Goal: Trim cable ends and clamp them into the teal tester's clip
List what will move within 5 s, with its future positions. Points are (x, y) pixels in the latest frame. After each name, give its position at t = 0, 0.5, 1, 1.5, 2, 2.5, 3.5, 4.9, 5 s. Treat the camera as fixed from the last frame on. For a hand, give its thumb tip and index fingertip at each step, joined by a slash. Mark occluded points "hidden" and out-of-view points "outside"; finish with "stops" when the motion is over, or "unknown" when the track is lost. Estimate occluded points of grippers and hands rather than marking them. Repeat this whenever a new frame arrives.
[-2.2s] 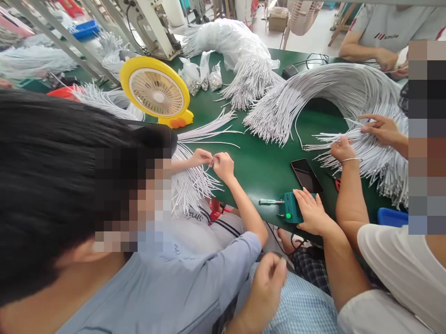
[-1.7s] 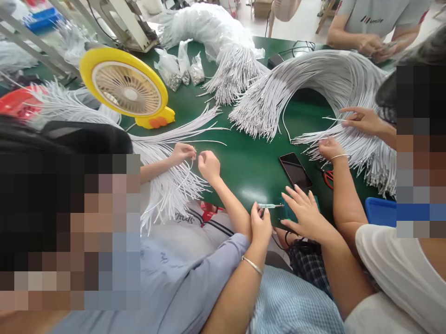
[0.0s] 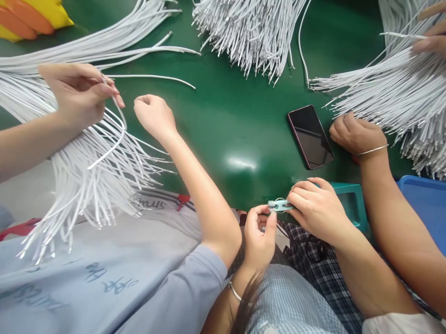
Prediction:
small grey connector plug: hidden hidden hidden (253, 242) (256, 239) (270, 205) hidden hidden hidden
left hand: (272, 213)/(267, 208) (279, 206)/(276, 209) (249, 223)/(259, 217) (254, 246)/(258, 232) (259, 237)/(260, 230) (276, 207)/(270, 204) (276, 197)/(271, 209) (254, 205)/(253, 210) (258, 212)/(258, 215)

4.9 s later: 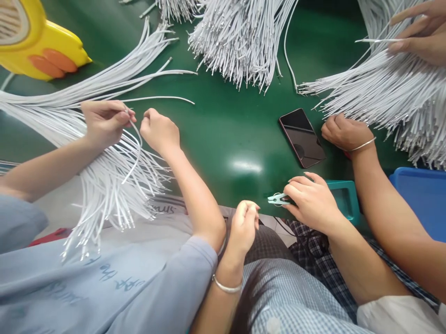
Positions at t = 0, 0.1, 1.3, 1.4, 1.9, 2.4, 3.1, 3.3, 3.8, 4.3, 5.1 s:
small grey connector plug: hidden hidden (260, 253) (263, 258) (274, 260) (284, 260) (285, 263) (285, 261) (288, 263) (284, 268) (274, 268)
left hand: (251, 204)/(252, 209) (256, 210)/(257, 213) (253, 248)/(262, 248) (257, 255)/(264, 252) (267, 260)/(273, 253) (278, 265)/(280, 264) (282, 266)/(282, 272) (280, 272)/(280, 273) (275, 266)/(276, 280) (276, 270)/(281, 275) (266, 262)/(268, 279)
right hand: (284, 200)/(288, 196) (283, 201)/(288, 196) (281, 273)/(271, 257) (276, 277)/(270, 262) (277, 269)/(278, 264) (286, 263)/(286, 262) (288, 265)/(282, 262) (286, 266)/(282, 263) (283, 277)/(281, 262) (282, 271)/(281, 271) (276, 275)/(272, 267)

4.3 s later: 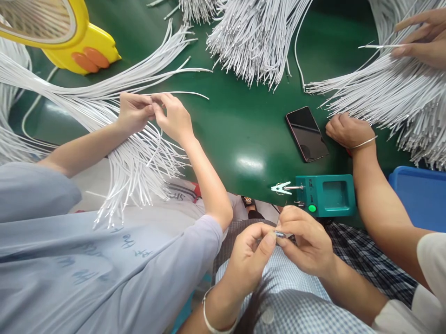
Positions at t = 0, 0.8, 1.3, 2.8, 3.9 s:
small grey connector plug: (280, 235) (272, 234) (272, 233) (270, 231) (264, 188)
left hand: (273, 234)/(277, 243) (266, 229)/(266, 246) (266, 228)/(264, 244) (264, 228)/(266, 239) (265, 190)/(265, 184)
right hand: (278, 238)/(277, 234) (273, 239)/(270, 231) (268, 246)/(271, 230) (271, 238)/(269, 228) (288, 194)/(290, 186)

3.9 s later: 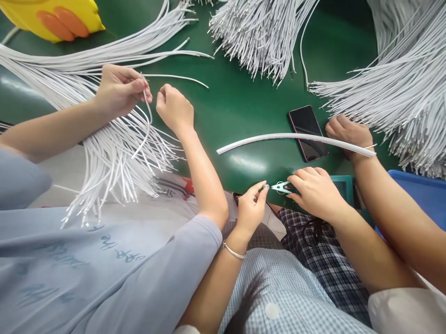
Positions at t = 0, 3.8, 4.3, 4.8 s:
right hand: (289, 193)/(292, 185) outside outside unknown

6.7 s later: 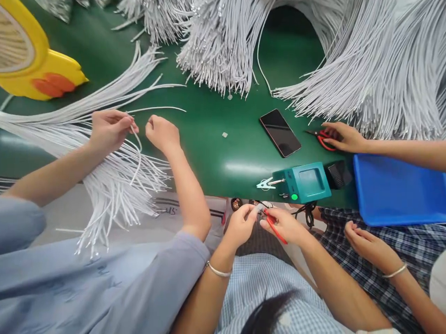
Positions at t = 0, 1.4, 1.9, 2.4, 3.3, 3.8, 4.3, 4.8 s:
small grey connector plug: (260, 209) (258, 199) (258, 197) (257, 196) (258, 196) (257, 197) (256, 209) (261, 214)
red-handled cutting pliers: (272, 224) (272, 209) (272, 208) (275, 206) (277, 209) (274, 213) (280, 225) (277, 225)
left hand: (258, 208)/(259, 212) (258, 199)/(260, 202) (258, 197)/(258, 204) (258, 194)/(255, 203) (257, 198)/(252, 208) (255, 198)/(253, 206) (260, 208)/(258, 213) (262, 215)/(261, 217)
right hand: (260, 222)/(271, 224) (256, 211)/(265, 215) (257, 209)/(264, 218) (258, 204)/(269, 220) (256, 205)/(267, 220) (257, 207)/(272, 221) (267, 221)/(274, 227) (263, 228)/(270, 226)

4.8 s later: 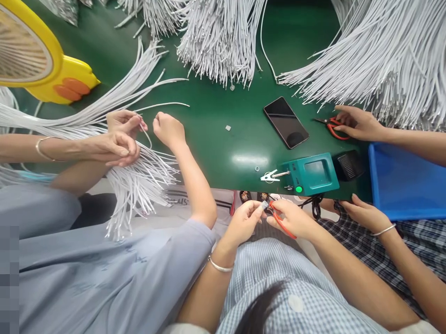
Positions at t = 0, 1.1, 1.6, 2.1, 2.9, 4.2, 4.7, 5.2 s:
small grey connector plug: (264, 205) (264, 199) (261, 202) (267, 205) (267, 207) (269, 214) stops
left hand: (264, 206)/(265, 208) (262, 200)/(264, 205) (258, 199)/(264, 206) (268, 208)/(268, 209) (266, 209)/(268, 210) (269, 214)/(271, 215) (268, 214)/(269, 222) (265, 212)/(271, 218)
right hand: (266, 218)/(274, 217) (262, 213)/(267, 210) (269, 213)/(274, 216) (271, 220)/(275, 212) (270, 218)/(287, 219) (272, 225)/(290, 221) stops

